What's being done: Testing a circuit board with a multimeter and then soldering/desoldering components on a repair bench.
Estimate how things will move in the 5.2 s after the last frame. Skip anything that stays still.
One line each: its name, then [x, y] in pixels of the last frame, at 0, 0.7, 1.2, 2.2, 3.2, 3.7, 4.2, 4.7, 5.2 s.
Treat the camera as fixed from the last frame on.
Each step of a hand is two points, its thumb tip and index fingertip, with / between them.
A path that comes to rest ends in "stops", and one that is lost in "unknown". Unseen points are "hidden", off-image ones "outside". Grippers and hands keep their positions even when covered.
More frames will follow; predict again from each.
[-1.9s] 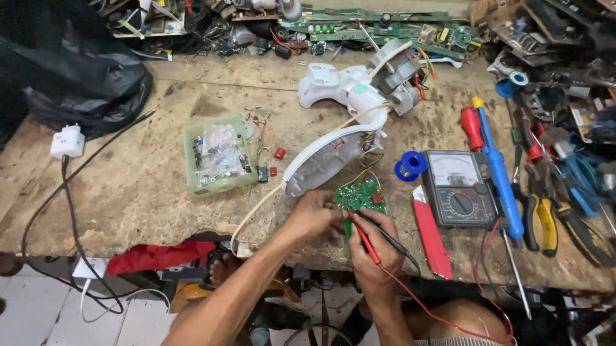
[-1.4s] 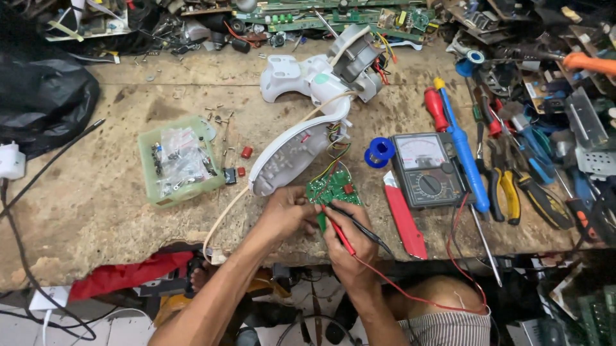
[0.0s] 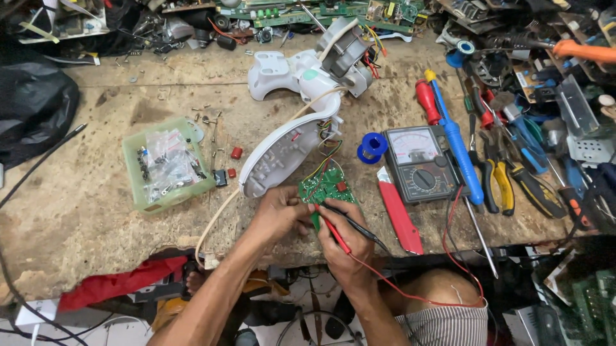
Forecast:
red and black multimeter probes: [346, 229] [348, 232] [348, 232] [347, 232] [347, 231] [347, 232] [370, 245] [368, 264] [363, 262]
left hand: [316, 208]/[317, 204] [316, 210]/[311, 209] [316, 209]/[310, 210] [317, 211]/[311, 210] [316, 210]/[308, 211] [315, 210]/[314, 208] [313, 204]/[298, 182] [322, 222]/[317, 185] [320, 220]/[310, 180]
right hand: [325, 217]/[319, 208] [325, 218]/[321, 210] [324, 217]/[321, 209] [324, 217]/[321, 209] [323, 217]/[321, 208] [324, 218]/[322, 209] [344, 230]/[344, 220] [346, 252]/[345, 239] [340, 248]/[341, 235]

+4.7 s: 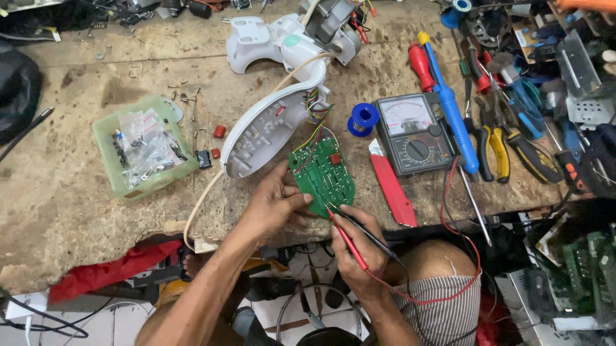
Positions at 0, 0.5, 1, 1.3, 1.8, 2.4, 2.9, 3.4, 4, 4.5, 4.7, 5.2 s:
left hand: [312, 199]/[306, 161] [310, 197]/[299, 156] [311, 196]/[304, 159] [316, 201]/[291, 156] [316, 200]/[309, 162] [317, 201]/[310, 165] [315, 202]/[306, 163] [314, 201]/[308, 168] [315, 202]/[309, 165] stops

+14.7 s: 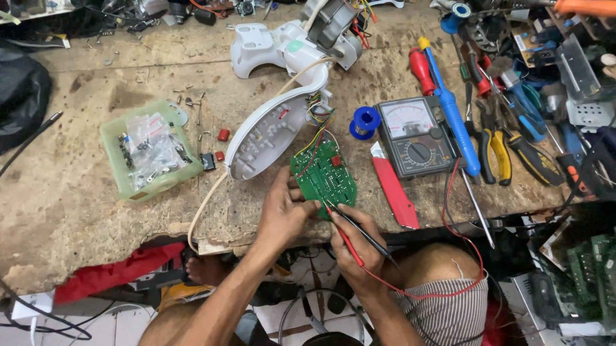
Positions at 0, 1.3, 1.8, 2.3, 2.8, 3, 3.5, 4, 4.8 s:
red and black multimeter probes: [358, 237] [360, 239] [359, 240] [360, 240] [360, 241] [359, 240] [358, 239] [359, 241] [534, 331]
right hand: [336, 225]/[334, 213] [336, 227]/[334, 213] [335, 224]/[332, 216] [335, 224]/[332, 215] [334, 225]/[332, 216] [335, 224]/[332, 215] [336, 224]/[333, 215] [334, 225]/[331, 216] [512, 311]/[498, 321]

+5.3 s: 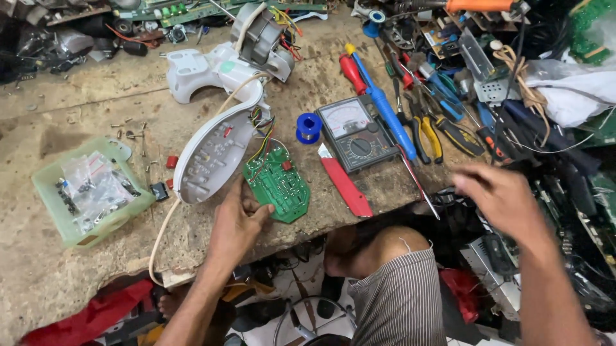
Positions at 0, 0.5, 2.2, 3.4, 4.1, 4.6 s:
blue desoldering pump: [383, 105] [380, 107] [344, 287] [148, 177] stops
orange soldering iron: [457, 5] hidden [453, 246] [349, 239] [336, 240] [332, 241]
left hand: [269, 212]/[244, 179] [270, 212]/[243, 178] [333, 294]/[334, 275] [197, 210]/[198, 156] stops
right hand: [458, 182]/[457, 170] [392, 127]/[395, 111] [481, 271]/[443, 262] [367, 251]/[362, 241] [352, 253]/[350, 242] [347, 257]/[347, 246]

